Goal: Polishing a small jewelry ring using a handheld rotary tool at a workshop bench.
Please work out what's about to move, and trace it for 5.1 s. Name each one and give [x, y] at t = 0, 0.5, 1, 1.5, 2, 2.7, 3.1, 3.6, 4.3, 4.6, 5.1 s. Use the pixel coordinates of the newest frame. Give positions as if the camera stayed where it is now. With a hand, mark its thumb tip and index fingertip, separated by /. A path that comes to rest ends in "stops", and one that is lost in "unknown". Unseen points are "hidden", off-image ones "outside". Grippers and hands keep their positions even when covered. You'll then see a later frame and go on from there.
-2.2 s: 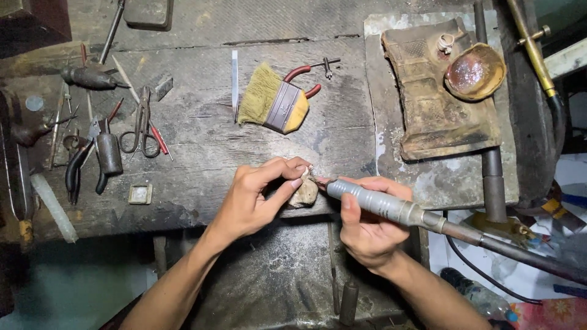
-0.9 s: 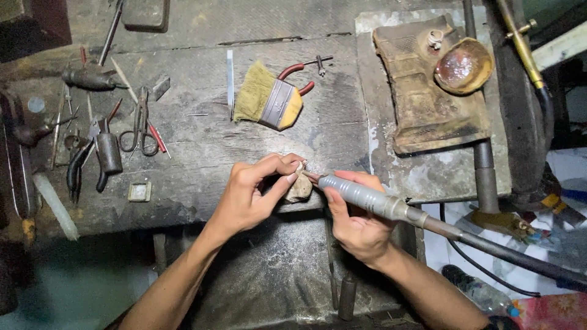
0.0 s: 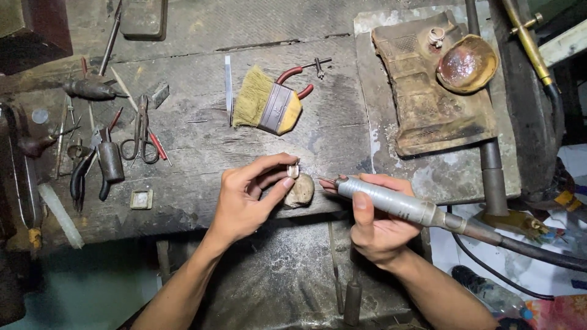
small silver ring: [293, 171] [292, 171] [299, 174] [299, 174] [300, 176] [277, 161] [278, 163] [293, 171] stops
gray rotary tool handpiece: [387, 200] [386, 198] [371, 200] [365, 204] [363, 207] [385, 200] [391, 193] [384, 182] [366, 203] stops
left hand: [291, 182]/[293, 161] [291, 182]/[292, 161] [292, 180]/[300, 168] [293, 182]/[299, 178] [293, 182]/[298, 178] [271, 166]/[278, 151] [271, 166]/[280, 154] [291, 179]/[293, 161] [292, 179]/[296, 175] stops
right hand: [361, 192]/[372, 182] [352, 190]/[360, 176] [338, 194]/[353, 183] [324, 197]/[340, 187] [326, 197]/[339, 187] [352, 192]/[365, 181] [357, 184]/[383, 168] [366, 182]/[382, 169] [335, 197]/[355, 186] [331, 194]/[352, 185] [331, 195]/[350, 187]

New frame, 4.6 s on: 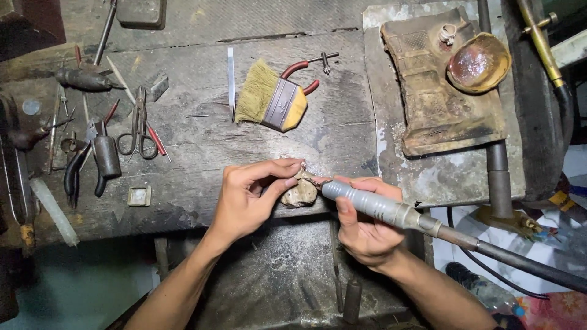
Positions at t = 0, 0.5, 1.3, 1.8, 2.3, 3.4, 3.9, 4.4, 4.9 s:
gray rotary tool handpiece: [371, 204] [369, 204] [366, 201] [365, 201] [363, 202] [398, 195] [394, 187] [389, 184] [376, 201]
left hand: [296, 177]/[299, 176] [296, 176]/[300, 175] [293, 178]/[298, 177] [292, 178]/[296, 177] [292, 178]/[297, 177] [296, 176]/[307, 153] [294, 178]/[292, 160] [291, 176]/[293, 158] [296, 177]/[299, 172]
right hand: [338, 194]/[359, 186] [337, 195]/[357, 188] [327, 191]/[344, 184] [325, 195]/[339, 186] [322, 192]/[334, 184] [357, 185]/[403, 179] [352, 182]/[397, 173] [362, 180]/[393, 173] [348, 195]/[366, 187]

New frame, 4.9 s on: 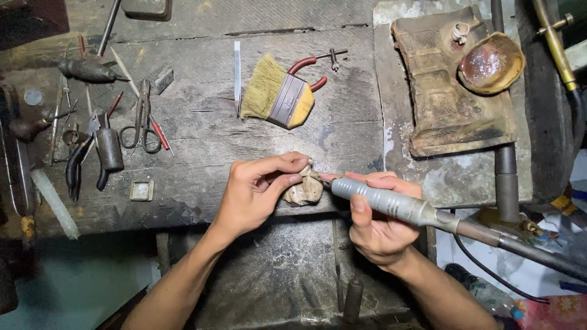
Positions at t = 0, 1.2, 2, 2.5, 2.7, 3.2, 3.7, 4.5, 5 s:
gray rotary tool handpiece: [383, 202] [366, 201] [384, 204] [375, 202] [371, 205] [372, 203] [373, 199] [381, 201] [408, 188]
left hand: [301, 175]/[305, 170] [302, 175]/[302, 175] [304, 174]/[306, 173] [304, 173]/[305, 174] [303, 174]/[304, 176] [302, 175]/[302, 176] [304, 176]/[303, 177] [305, 174]/[305, 174] [304, 173]/[310, 155]
right hand: [356, 195]/[374, 187] [327, 193]/[341, 180] [357, 196]/[367, 185] [343, 191]/[357, 182] [332, 195]/[348, 182] [328, 191]/[341, 180] [328, 188]/[340, 176] [342, 188]/[352, 176] [368, 179]/[392, 163]

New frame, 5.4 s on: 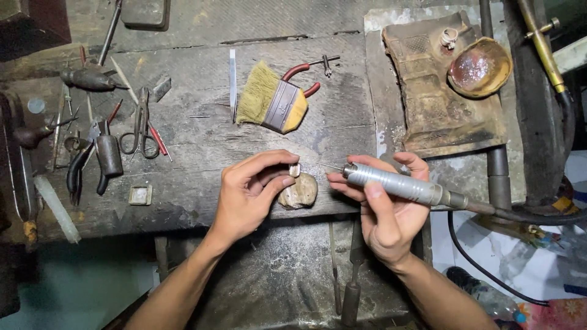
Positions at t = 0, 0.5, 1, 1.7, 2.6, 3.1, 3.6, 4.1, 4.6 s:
gray rotary tool handpiece: [394, 184] [396, 180] [394, 172] [381, 186] [370, 205] [367, 201] [362, 206] [362, 209] [382, 208]
left hand: [294, 176]/[296, 160] [293, 177]/[288, 161] [292, 177]/[289, 160] [291, 177]/[290, 158] [295, 178]/[299, 175] [295, 180]/[297, 179] [295, 180]/[297, 179] [298, 179]/[299, 177] [295, 177]/[298, 166]
right hand: [369, 185]/[398, 156] [377, 179]/[402, 154] [389, 173]/[403, 153] [361, 183]/[373, 169] [342, 195]/[368, 190] [326, 190]/[344, 182] [320, 196]/[334, 187] [322, 198]/[336, 187] [344, 194]/[357, 183]

